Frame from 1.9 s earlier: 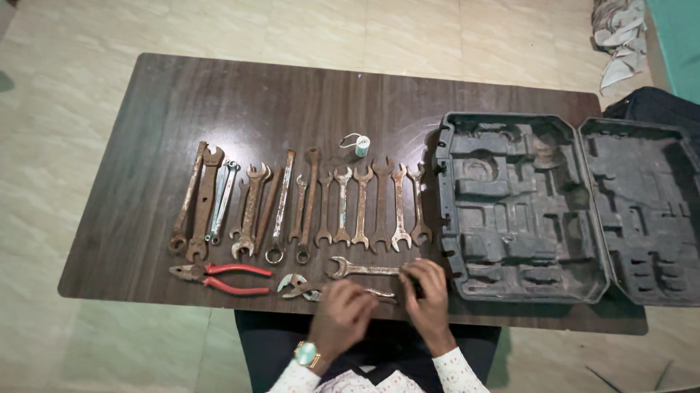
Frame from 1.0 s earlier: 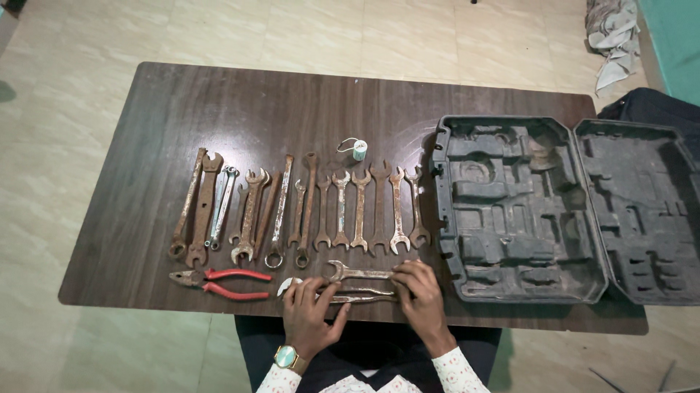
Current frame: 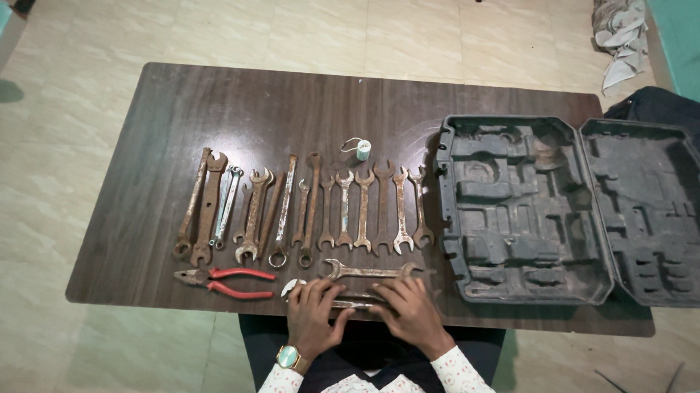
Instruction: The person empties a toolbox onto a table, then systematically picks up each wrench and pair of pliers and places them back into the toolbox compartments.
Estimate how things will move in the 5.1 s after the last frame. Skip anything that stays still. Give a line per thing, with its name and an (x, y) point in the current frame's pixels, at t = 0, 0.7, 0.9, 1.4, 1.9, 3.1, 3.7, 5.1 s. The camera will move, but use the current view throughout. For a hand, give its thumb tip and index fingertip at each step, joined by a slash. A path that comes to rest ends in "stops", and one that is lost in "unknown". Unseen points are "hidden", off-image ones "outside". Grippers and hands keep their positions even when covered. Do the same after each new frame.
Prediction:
grey plastic toolbox with hinged lid: (576, 211) (576, 211) (576, 211) (576, 211) (576, 211) (570, 204) (520, 198) (560, 198)
left hand: (352, 311)/(340, 287) (351, 310)/(340, 286) (350, 310)/(340, 287) (352, 310)/(341, 288) (351, 307)/(341, 286) (408, 299)/(394, 257) (454, 275)/(431, 228) (501, 288)/(498, 227)
right hand: (372, 310)/(376, 287) (371, 311)/(372, 289) (372, 311)/(373, 289) (381, 309)/(386, 289) (687, 309)/(671, 299) (606, 295)/(656, 293) (542, 287)/(574, 273) (573, 278)/(634, 268)

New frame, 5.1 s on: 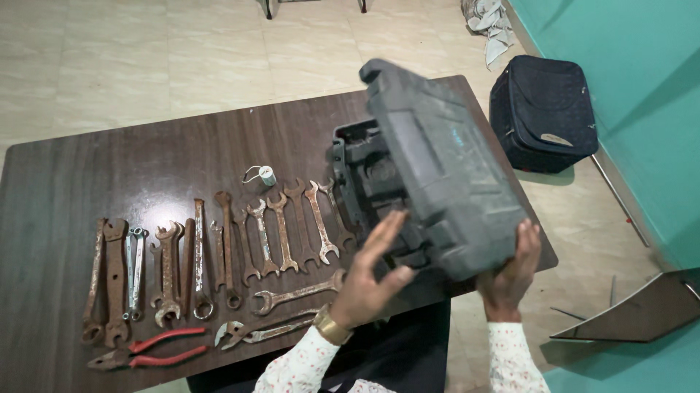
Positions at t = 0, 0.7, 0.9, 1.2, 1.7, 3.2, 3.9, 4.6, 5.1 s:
grey plastic toolbox with hinged lid: (437, 180) (489, 175) (475, 183) (477, 182) (476, 191) stops
metal tongue-and-groove pliers: (268, 330) (268, 330) (268, 330) (268, 330) (268, 330) (268, 330) (305, 329) (462, 177) (454, 187)
left hand: (407, 275)/(397, 218) (409, 294)/(406, 282) (408, 294)/(406, 281) (409, 295)/(406, 283) (358, 328)/(354, 301) (293, 341)/(274, 318) (315, 344)/(310, 320) (342, 306)/(327, 282) (343, 306)/(329, 284)
right hand: (479, 246)/(521, 223) (580, 213)/(588, 220) (560, 226)/(575, 229) (559, 225)/(568, 230) (494, 273)/(531, 273) (316, 332)/(303, 315) (349, 333)/(331, 313) (469, 203)/(478, 187) (463, 210)/(464, 196)

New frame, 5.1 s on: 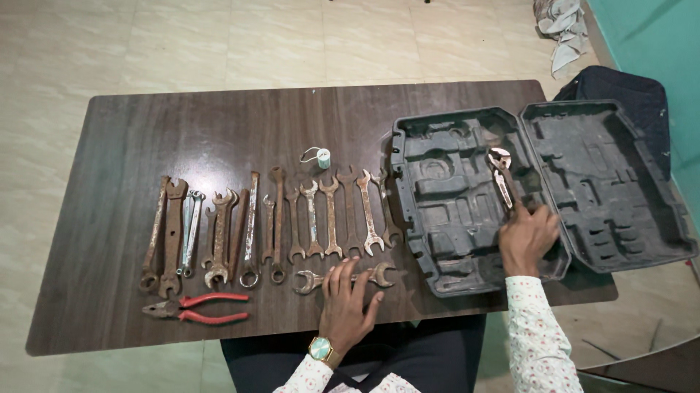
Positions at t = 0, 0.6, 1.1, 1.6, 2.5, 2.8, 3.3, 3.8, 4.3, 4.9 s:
red-handled pliers: (195, 309) (195, 309) (196, 311) (198, 320) (406, 320) (378, 316) (446, 261) (516, 201) (513, 200) (519, 203)
left hand: (380, 294)/(368, 270) (271, 299)/(257, 284) (250, 321)/(220, 292) (248, 325)/(209, 299) (407, 383)/(405, 328) (369, 318)/(379, 307) (353, 302)/(351, 281) (334, 288)/(330, 275) stops
right hand: (513, 216)/(516, 203) (410, 261)/(428, 239) (412, 259)/(427, 241) (414, 258)/(428, 241) (419, 320)/(395, 303) (393, 320)/(382, 306) (437, 287)/(451, 261) (502, 216)/(516, 196) (498, 207)/(524, 194) (364, 296)/(353, 276)

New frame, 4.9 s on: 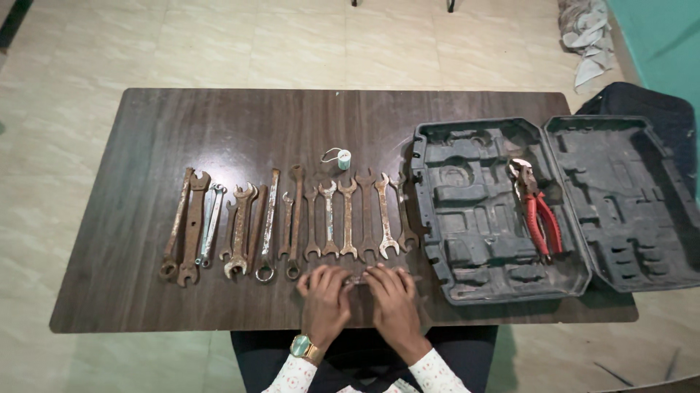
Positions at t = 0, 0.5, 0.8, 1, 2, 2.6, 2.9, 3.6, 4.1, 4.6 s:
large double open-end wrench: (355, 279) (359, 281) (358, 284) (363, 290) (503, 275) stops
long rusty ring wrench: (295, 222) (295, 222) (295, 222) (295, 222) (295, 222) (295, 222) (295, 222) (302, 215) (396, 264) (407, 266)
left hand: (347, 286)/(347, 272) (357, 288)/(350, 274) (351, 283)/(345, 278) (346, 284)/(343, 275) (350, 282)/(348, 278) (347, 279)/(342, 268) (316, 265)/(290, 248) (309, 270)/(292, 245) (347, 295)/(365, 271) (351, 290)/(352, 252)
right hand: (376, 294)/(366, 273) (377, 292)/(369, 275) (371, 296)/(366, 279) (376, 293)/(372, 284) (511, 274)/(507, 269) (361, 283)/(362, 274) (351, 281)/(352, 275) (351, 280)/(352, 275) (388, 273)/(375, 269) (398, 269)/(386, 273)

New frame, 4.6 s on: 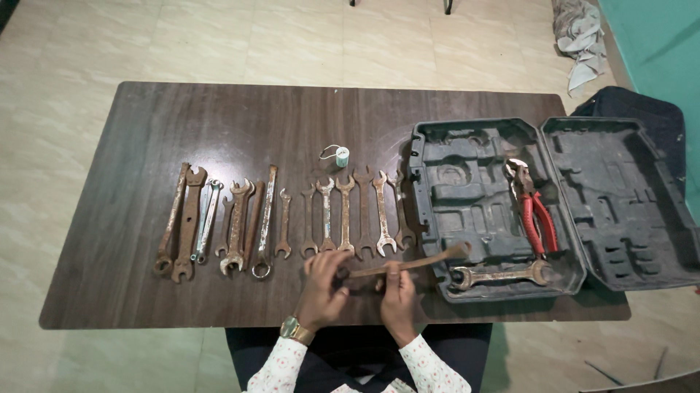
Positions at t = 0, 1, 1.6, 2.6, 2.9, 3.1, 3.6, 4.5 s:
long rusty ring wrench: (402, 265) (513, 272) (508, 263) stops
long silvery ring wrench: (267, 221) (267, 221) (267, 221) (303, 241) (394, 273) (409, 273) (531, 272) (514, 275)
left hand: (346, 289)/(347, 251) (344, 276)/(342, 253) (315, 262)/(305, 250) (310, 285)/(296, 259) (357, 319)/(367, 285) (371, 312)/(371, 280) (351, 281)/(349, 259) (351, 281)/(349, 260)
right hand: (393, 268)/(381, 272) (509, 268)/(505, 286) (458, 276)/(448, 284) (375, 285)/(372, 281) (384, 289)/(376, 281) (390, 286)/(384, 290) (524, 267)/(507, 280) (498, 272)/(497, 292)

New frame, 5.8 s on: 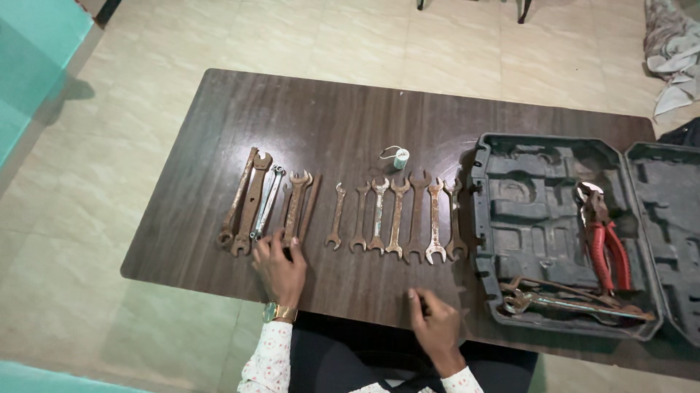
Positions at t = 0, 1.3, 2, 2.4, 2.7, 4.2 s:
rusty double open-end wrench: (292, 214) (452, 303) (560, 273) (554, 270) (553, 274) (552, 277)
rusty chisel bar: (308, 213) (308, 213) (308, 213) (308, 213) (308, 213) (428, 302)
left hand: (295, 241)/(280, 230) (388, 278)/(392, 261) (396, 280)/(397, 265) (398, 281)/(397, 266) (394, 275)/(394, 264) (398, 307)/(397, 294)
right hand: (411, 291)/(415, 291) (444, 305)/(438, 306) (567, 268)/(553, 280) (555, 265)/(561, 257) (542, 271)/(546, 264) (422, 304)/(421, 300)

